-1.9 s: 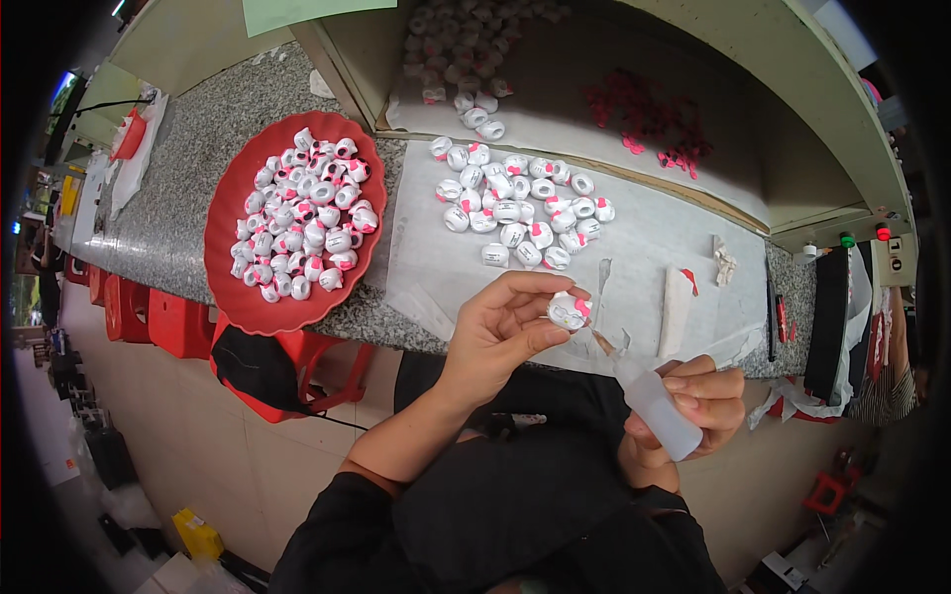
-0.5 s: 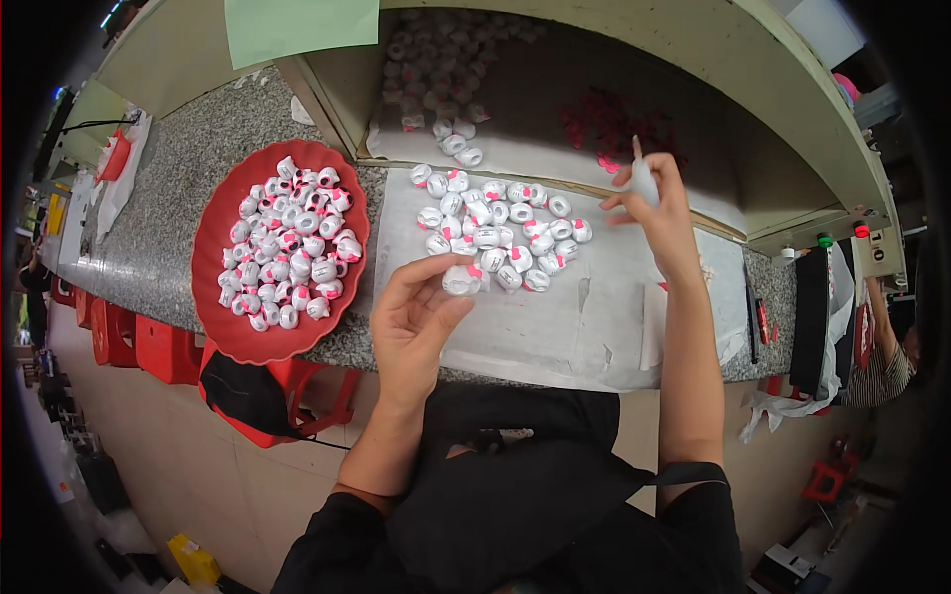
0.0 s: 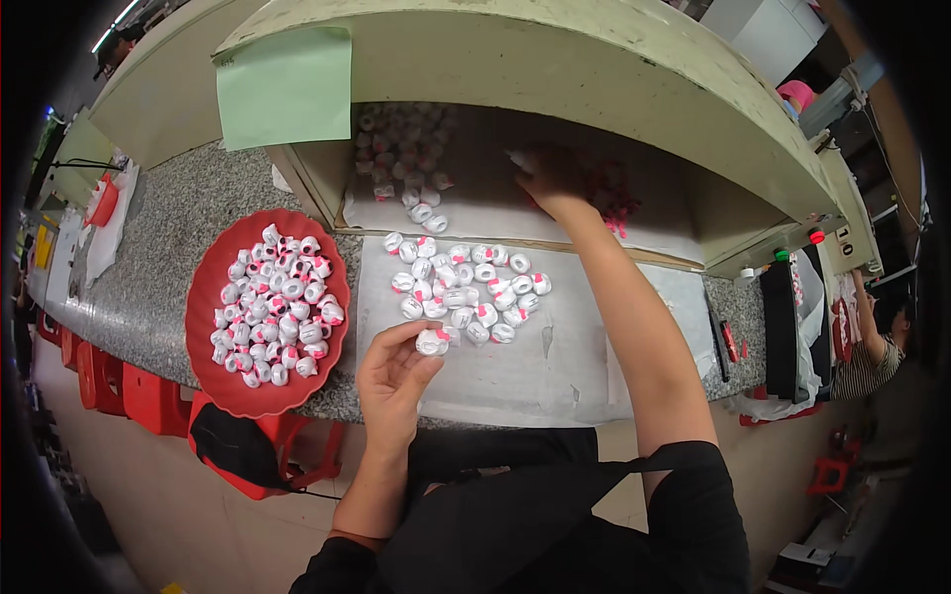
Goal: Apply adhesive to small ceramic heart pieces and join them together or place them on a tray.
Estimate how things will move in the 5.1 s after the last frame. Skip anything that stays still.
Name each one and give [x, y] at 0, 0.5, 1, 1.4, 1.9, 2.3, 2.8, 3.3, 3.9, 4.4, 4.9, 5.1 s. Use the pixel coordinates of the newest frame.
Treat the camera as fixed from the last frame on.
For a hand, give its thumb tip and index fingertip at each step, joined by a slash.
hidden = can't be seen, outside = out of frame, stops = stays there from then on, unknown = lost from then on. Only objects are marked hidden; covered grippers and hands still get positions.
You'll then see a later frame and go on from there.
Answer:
translucent glue bottle: [526, 162] [584, 313] [500, 374] [542, 372] [571, 382] [589, 395] [573, 397] [571, 409] [571, 409] [544, 400] [600, 371] [600, 372]
white and pink ceramic piece: [432, 342] [479, 346] [392, 315] [449, 348] [498, 370] [505, 376] [512, 387] [524, 408] [523, 402] [483, 396] hidden hidden
white and pink ceramic piece: [519, 263] [519, 263] [519, 263] [519, 263] [519, 263] [519, 263] [519, 263] [519, 263] [519, 263] [519, 263] [512, 300] [509, 318]
small pink heart piece: hidden hidden [472, 365] [488, 367] [534, 367] [532, 389] [514, 395] [532, 412] [530, 404] [492, 398] hidden hidden
left hand: [440, 362]/[423, 325] [484, 366]/[473, 326] [399, 333]/[377, 299] [451, 368]/[438, 330] [501, 394]/[489, 352] [500, 393]/[498, 360] [508, 407]/[507, 376] [513, 420]/[517, 397] [510, 416]/[515, 384] [477, 412]/[470, 385] [517, 257]/[528, 250] [517, 259]/[528, 252]
right hand: [520, 173]/[517, 152] [550, 306]/[552, 301] [491, 383]/[492, 366] [498, 385]/[502, 374] [533, 374]/[539, 359] [543, 396]/[550, 386] [529, 396]/[538, 382] [526, 422]/[529, 395] [526, 416]/[527, 386] [505, 409]/[502, 369] [592, 386]/[597, 352] [596, 386]/[595, 352]

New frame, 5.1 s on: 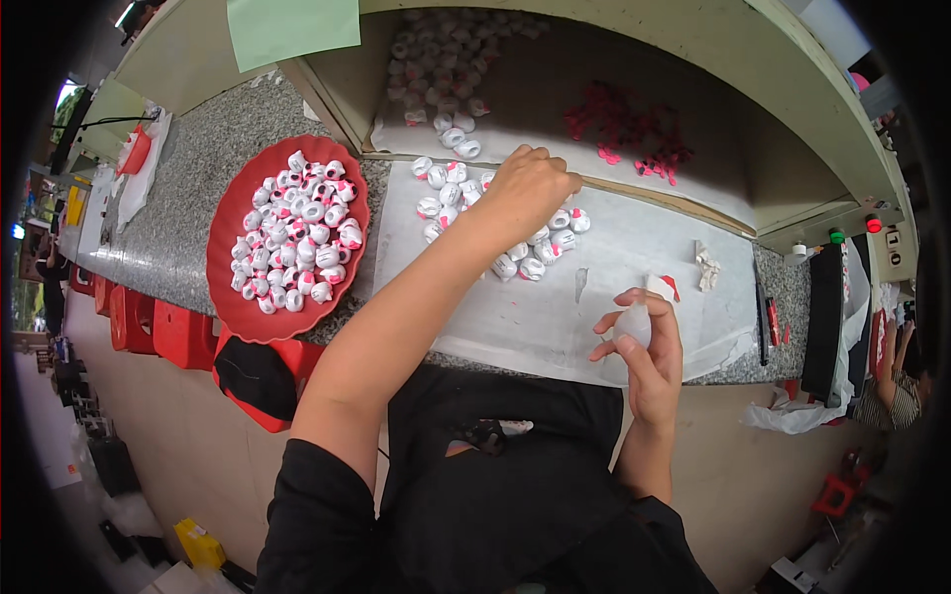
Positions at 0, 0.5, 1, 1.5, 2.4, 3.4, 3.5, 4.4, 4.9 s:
translucent glue bottle: [632, 327] [667, 346] [601, 410] [605, 413] [593, 418] [588, 139] [600, 154] [588, 342] [578, 351]
white and pink ceramic piece: [536, 253] [518, 306] [518, 320] [523, 325] [532, 335] [451, 283] [454, 281] [517, 327] [526, 344]
small pink heart piece: hidden hidden hidden hidden hidden hidden [571, 147] [526, 336] [535, 350]
left hand: [552, 196]/[565, 189] [522, 324]/[526, 295] [519, 344]/[519, 297] [520, 350]/[523, 306] [529, 359]/[535, 317] [459, 308]/[444, 265] [460, 306]/[447, 262] [515, 349]/[518, 312] [513, 366]/[523, 330]
right hand: [624, 342]/[627, 304] [667, 359]/[684, 325] [556, 435]/[622, 409] [566, 430]/[631, 409] [550, 441]/[612, 418] [589, 147]/[593, 132] [589, 160]/[590, 147] [544, 343]/[559, 319] [529, 363]/[537, 323]

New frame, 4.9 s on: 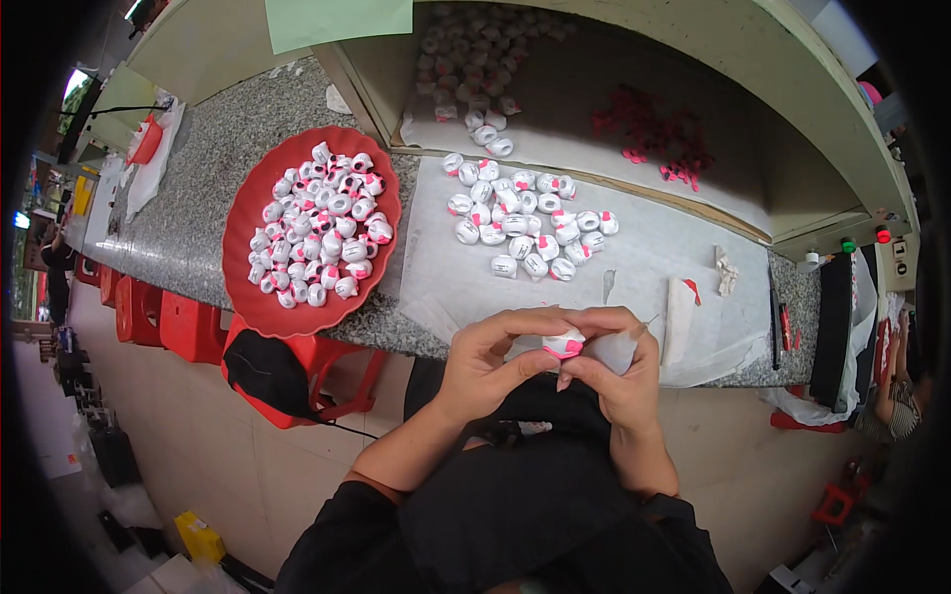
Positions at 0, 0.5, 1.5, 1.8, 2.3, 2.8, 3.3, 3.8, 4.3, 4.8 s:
translucent glue bottle: [612, 350] [617, 358] [585, 339] [662, 325] [649, 330] [690, 335] [660, 400] [649, 404] [644, 405] [631, 403]
white and pink ceramic piece: [563, 343] [573, 354] [515, 327] hidden hidden hidden hidden hidden hidden hidden
white and pink ceramic piece: [504, 266] [504, 266] [504, 266] [504, 266] [519, 271] [538, 295] [561, 316] stops
small pink heart piece: [571, 349] [582, 359] [523, 331] hidden hidden hidden hidden hidden hidden hidden
left hand: [549, 365]/[559, 329] [558, 367]/[568, 345] [504, 341]/[503, 314] [461, 281]/[469, 253] [509, 283]/[517, 261] [522, 285]/[543, 274] [553, 336]/[560, 293] [553, 341]/[559, 296] [558, 348]/[566, 301] [556, 343]/[570, 303]
right hand: [564, 363]/[573, 323] [570, 371]/[580, 340] [548, 358]/[552, 302] [654, 341]/[663, 305] [644, 344]/[643, 308] [687, 353]/[703, 320] [633, 417]/[683, 388] [598, 423]/[663, 399] [599, 425]/[661, 402] [589, 421]/[646, 401]

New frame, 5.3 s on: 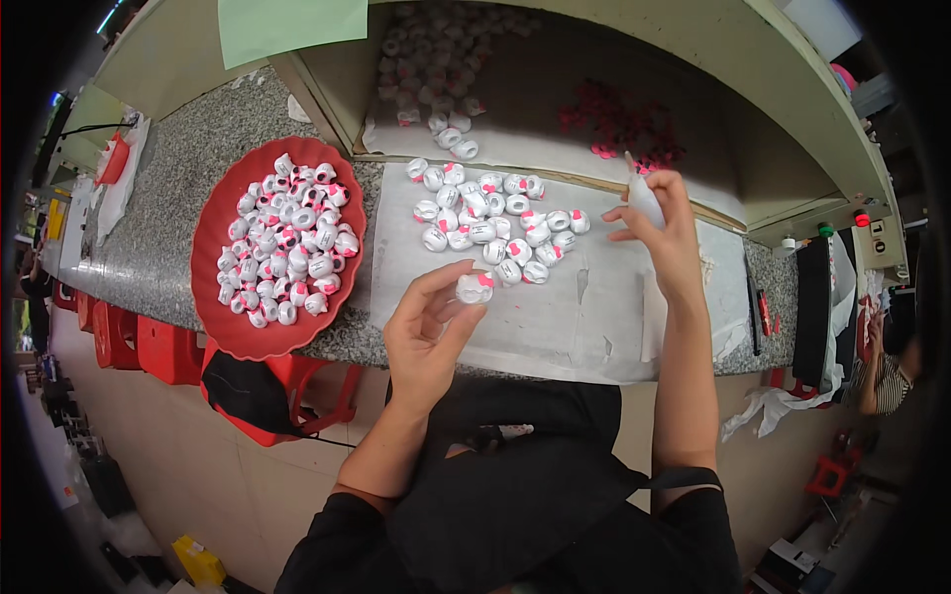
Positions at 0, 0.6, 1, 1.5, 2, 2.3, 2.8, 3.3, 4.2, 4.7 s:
translucent glue bottle: [643, 200] [588, 166] [609, 191] [616, 320] [614, 339] [612, 348] [602, 358] [601, 363] [589, 356] [628, 330]
white and pink ceramic piece: [474, 288] [475, 285] [479, 292] [534, 313] [541, 319] [541, 328] [554, 358] [553, 354] [539, 353] hidden
small pink heart piece: hidden hidden hidden [567, 314] [546, 337] [545, 338] [560, 362] [560, 358] [548, 356] hidden
left hand: [479, 314]/[464, 267] [481, 311]/[466, 264] [484, 317]/[470, 272] [536, 340]/[531, 293] [526, 340]/[536, 305] [537, 351]/[540, 311] [539, 370]/[550, 349] [536, 371]/[548, 340] [532, 375]/[542, 347] [476, 261]/[497, 233]
right hand: [629, 211]/[634, 184] [597, 176]/[593, 153] [605, 192]/[604, 175] [571, 323]/[576, 303] [562, 344]/[571, 336] [559, 348]/[572, 336] [551, 376]/[558, 343] [555, 369]/[553, 335] [544, 368]/[542, 334] [622, 345]/[627, 302]

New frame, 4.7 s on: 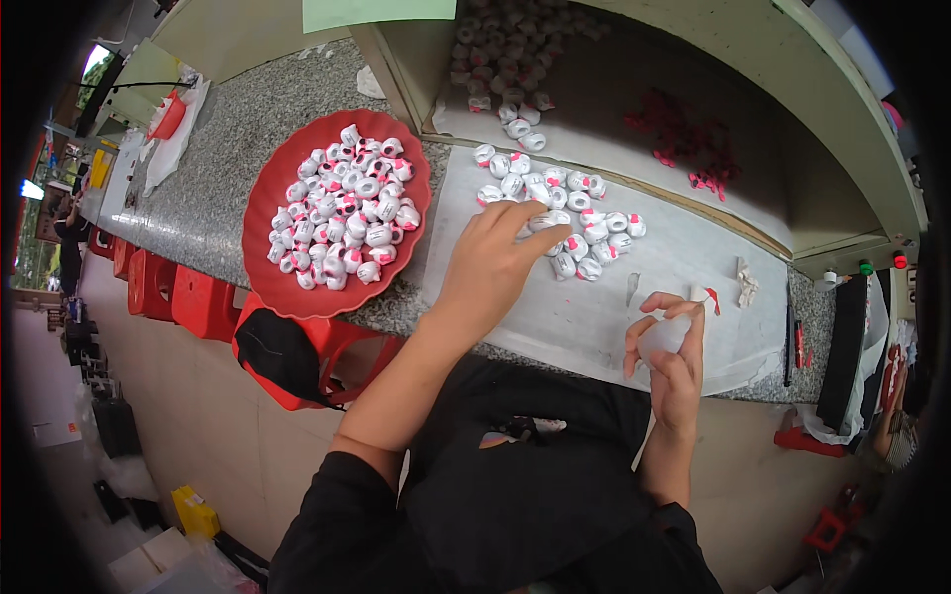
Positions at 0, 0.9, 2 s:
translucent glue bottle: [664, 339] [678, 405] [651, 417]
white and pink ceramic piece: [542, 223] [577, 317] [584, 326]
left hand: [527, 255]/[550, 230] [574, 340]/[569, 303] [575, 350]/[575, 306]
right hand: [657, 352]/[667, 312] [636, 420]/[692, 398] [606, 428]/[666, 410]

